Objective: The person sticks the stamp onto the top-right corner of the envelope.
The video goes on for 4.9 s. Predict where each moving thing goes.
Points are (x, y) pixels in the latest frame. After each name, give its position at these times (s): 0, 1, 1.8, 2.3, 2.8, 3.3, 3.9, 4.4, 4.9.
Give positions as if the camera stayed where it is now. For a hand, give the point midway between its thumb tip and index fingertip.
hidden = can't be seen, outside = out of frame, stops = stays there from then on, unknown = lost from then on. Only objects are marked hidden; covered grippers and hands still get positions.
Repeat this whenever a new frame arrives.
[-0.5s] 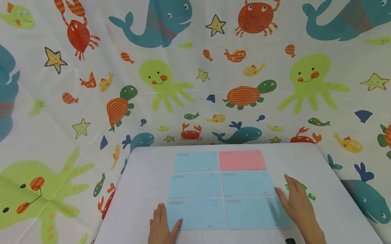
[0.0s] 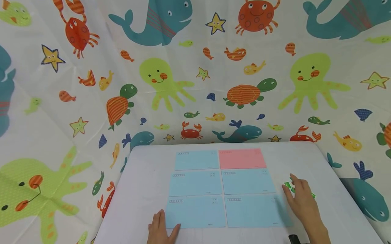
small green stamp: (287, 185) (287, 185) (287, 185) (287, 184) (287, 184) (286, 184) (288, 181) (286, 176) (283, 174)
right hand: (286, 183) (302, 186) (289, 185) (288, 186) (288, 187) (288, 186) (288, 181) (287, 176) (284, 174)

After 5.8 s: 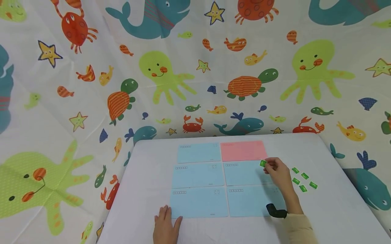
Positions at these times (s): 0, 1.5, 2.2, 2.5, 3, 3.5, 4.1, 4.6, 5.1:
small green stamp: (263, 163) (219, 181) (212, 189) stops
right hand: (264, 163) (217, 180) (210, 188) (209, 189) (209, 189) (210, 190) (209, 191) (209, 191) (211, 186)

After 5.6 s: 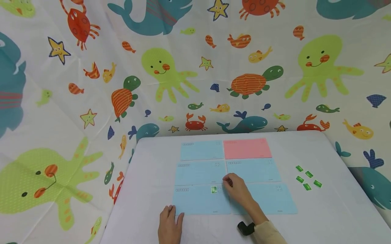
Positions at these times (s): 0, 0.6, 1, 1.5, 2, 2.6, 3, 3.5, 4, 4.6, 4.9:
left hand: (174, 213) (174, 214) (173, 214) (173, 214) (174, 214) (174, 212) (174, 212) (174, 212) (176, 209) (198, 201) (221, 204)
right hand: (221, 182) (225, 182) (231, 182) (240, 181) (251, 179) (266, 176) (274, 176) (288, 177) (304, 174) (315, 175) (317, 175)

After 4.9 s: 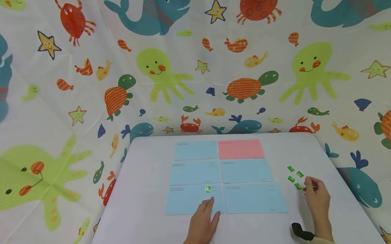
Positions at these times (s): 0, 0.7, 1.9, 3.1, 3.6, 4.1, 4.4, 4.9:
small green stamp: (298, 186) (298, 186) hidden (298, 185) (299, 185) (297, 185) (295, 181) (290, 178)
left hand: (213, 206) (227, 207) (225, 210) stops
right hand: (309, 179) (304, 184) (301, 187) (302, 187) (305, 188) (303, 186) (300, 183) (294, 178)

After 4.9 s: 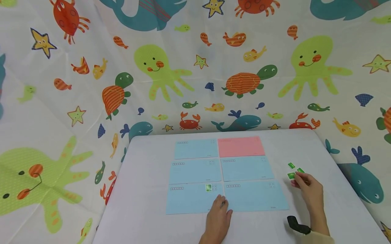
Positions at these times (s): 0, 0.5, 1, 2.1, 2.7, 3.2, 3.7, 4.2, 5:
small green stamp: (291, 176) (286, 174) (279, 175) (269, 182) (266, 184) stops
right hand: (295, 175) (288, 174) (281, 173) (268, 181) (265, 182) stops

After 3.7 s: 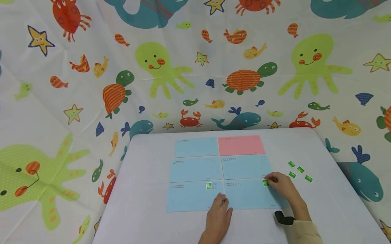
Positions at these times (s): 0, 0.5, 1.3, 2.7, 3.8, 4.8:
right hand: (265, 182) (265, 183) (264, 184) (266, 182) (283, 174) (290, 170)

